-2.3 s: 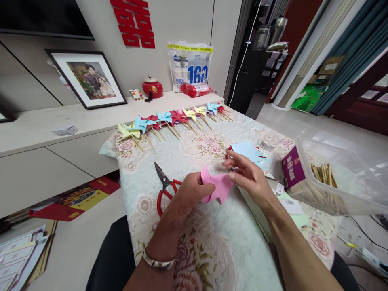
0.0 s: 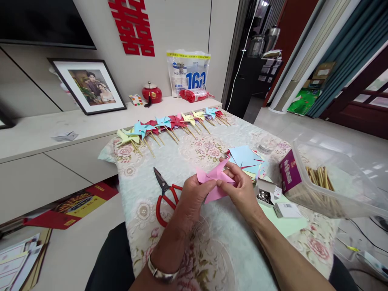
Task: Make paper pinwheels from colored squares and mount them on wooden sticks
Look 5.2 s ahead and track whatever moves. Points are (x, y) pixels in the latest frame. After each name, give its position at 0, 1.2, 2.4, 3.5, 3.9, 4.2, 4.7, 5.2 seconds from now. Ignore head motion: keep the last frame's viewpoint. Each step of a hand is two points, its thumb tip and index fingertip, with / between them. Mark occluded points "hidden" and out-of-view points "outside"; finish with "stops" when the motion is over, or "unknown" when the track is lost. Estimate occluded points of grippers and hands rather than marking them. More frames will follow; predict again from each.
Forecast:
pink paper pinwheel: (215, 181) (204, 182) (207, 185) (208, 185) (209, 182) (211, 183) (212, 179) (214, 177)
left hand: (219, 182)/(219, 177) (206, 181)/(206, 177) (213, 185)/(211, 187) (215, 185)/(215, 185) (211, 183)/(210, 184) (213, 182)/(212, 182) (214, 179)/(210, 179) (215, 180)/(210, 184)
right hand: (216, 180)/(218, 161) (219, 190)/(211, 188) (217, 187)/(219, 192) (215, 187)/(218, 194) (236, 171)/(232, 168) (272, 183)/(272, 192) (266, 193)/(265, 199) (267, 189)/(265, 195)

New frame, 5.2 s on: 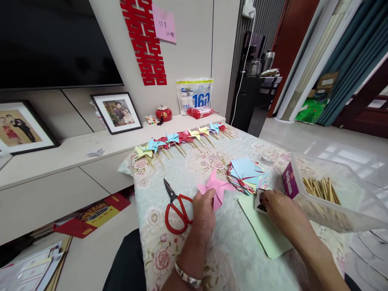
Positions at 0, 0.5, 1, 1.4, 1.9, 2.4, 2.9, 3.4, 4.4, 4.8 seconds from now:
pink paper pinwheel: (215, 188) (216, 191) (223, 193) (227, 196) (228, 197) (228, 197) (228, 197) (229, 197) stops
left hand: (216, 190)/(212, 194) (217, 191)/(213, 194) (222, 193)/(221, 193) (227, 197)/(228, 194) (233, 201)/(231, 202) (235, 201)/(231, 201) (233, 201)/(231, 203) (233, 202)/(231, 202) (234, 202)/(231, 202) (235, 202)/(232, 205)
right hand: (268, 200)/(267, 206) (242, 204)/(246, 212) (242, 201)/(240, 204) (239, 198)/(237, 205) (235, 200)/(234, 206) (235, 198)/(235, 204) (235, 198)/(237, 206) (235, 199)/(235, 188) (236, 197)/(237, 179) (234, 198)/(233, 186)

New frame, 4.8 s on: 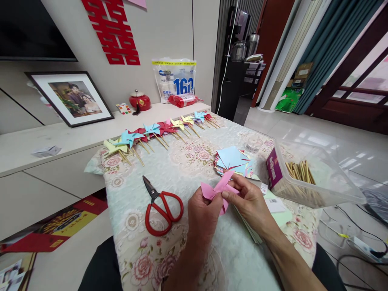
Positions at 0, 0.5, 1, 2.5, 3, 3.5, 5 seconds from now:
pink paper pinwheel: (219, 190) (221, 192) (221, 191) (211, 188) (212, 190) (207, 186) (211, 185)
wooden stick: hidden hidden hidden hidden hidden (279, 139) (206, 230)
left hand: (222, 194)/(219, 197) (223, 193)/(222, 190) (225, 193)/(223, 190) (213, 189)/(213, 189) (213, 191)/(214, 187) (209, 186)/(209, 180) (211, 189)/(207, 186)
right hand: (221, 190)/(219, 178) (223, 190)/(221, 178) (225, 188)/(224, 174) (297, 161)/(305, 172) unknown

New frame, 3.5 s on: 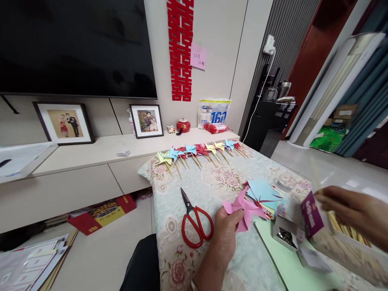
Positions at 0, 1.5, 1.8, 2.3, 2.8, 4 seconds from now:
pink paper pinwheel: (244, 210) (246, 211) (248, 227) (245, 255) (250, 251) (270, 227)
wooden stick: (318, 183) (240, 254) (240, 254) (235, 213) (231, 229) (254, 215)
left hand: (246, 210)/(245, 206) (245, 215)/(241, 211) (223, 197)/(232, 199) (216, 194)/(223, 198) (234, 199)/(233, 196) (259, 214)/(259, 213)
right hand: (314, 198)/(323, 206) (247, 212)/(247, 213) (253, 227)/(246, 221) (248, 257)/(244, 249) (251, 250)/(252, 246) (262, 215)/(263, 221)

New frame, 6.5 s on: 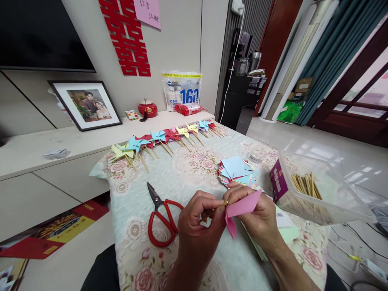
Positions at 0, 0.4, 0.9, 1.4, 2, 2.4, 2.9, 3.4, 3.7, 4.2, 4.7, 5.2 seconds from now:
pink paper pinwheel: (238, 210) (237, 209) (238, 210) (238, 209) (242, 210) (245, 213) (248, 218) (224, 199) (213, 189) (218, 193) (217, 195) (217, 198)
wooden stick: (223, 204) (222, 205) (220, 207) (219, 209) (217, 212) (217, 215) (214, 220) (209, 232) (207, 239) (209, 241) hidden hidden
silver thumbtack: hidden hidden hidden hidden hidden hidden hidden (224, 198) (213, 189) (219, 192) (217, 194) (216, 192)
left hand: (221, 206)/(224, 208) (220, 207)/(225, 210) (222, 208)/(227, 212) (223, 211)/(231, 212) (222, 211)/(231, 210) (226, 211)/(234, 212) (230, 214)/(240, 219) (225, 208)/(220, 208) (218, 205)/(214, 196) (224, 210)/(221, 201) (218, 211)/(217, 201) (218, 211)/(218, 202)
right hand: (231, 207)/(230, 211) (229, 204)/(225, 200) (229, 204)/(227, 206) (231, 205)/(229, 205) (232, 202)/(229, 203) (235, 207)/(235, 209) (241, 210)/(242, 216) (230, 196)/(224, 190) (237, 183)/(231, 173) (231, 187)/(222, 184) (238, 186)/(223, 177) (234, 189)/(214, 190)

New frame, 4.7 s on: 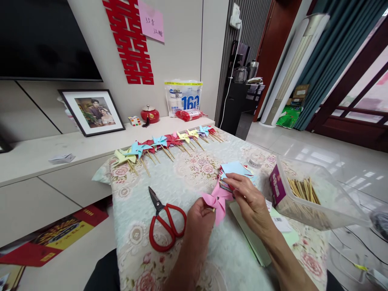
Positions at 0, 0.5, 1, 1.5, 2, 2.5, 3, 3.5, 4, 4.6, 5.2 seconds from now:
pink paper pinwheel: (217, 199) (217, 202) (214, 195) (209, 190) (209, 189) (211, 191) (217, 192) (191, 183) (190, 183) (197, 172) (192, 183)
wooden stick: hidden hidden hidden (208, 237) (208, 233) (211, 234) (218, 232) (203, 222) (203, 210) (208, 209) (207, 209)
silver thumbtack: (217, 198) (216, 196) (214, 194) (209, 189) (209, 188) (211, 189) (201, 185) (191, 182) stops
left hand: (218, 215)/(217, 205) (218, 215)/(218, 206) (216, 210)/(214, 203) (215, 206)/(210, 192) (216, 203)/(210, 189) (218, 205)/(212, 196) (229, 211)/(223, 194) (203, 197)/(193, 190) (200, 194)/(190, 187) (195, 190)/(188, 184) (197, 190)/(188, 184)
right hand: (237, 190)/(222, 182) (233, 193)/(214, 194) (232, 193)/(223, 186) (223, 198)/(215, 193) (224, 196)/(216, 192) (223, 197)/(222, 192) (219, 201)/(221, 200) (209, 223)/(215, 229) (208, 232)/(214, 234) (211, 232)/(215, 234) (212, 231)/(217, 231)

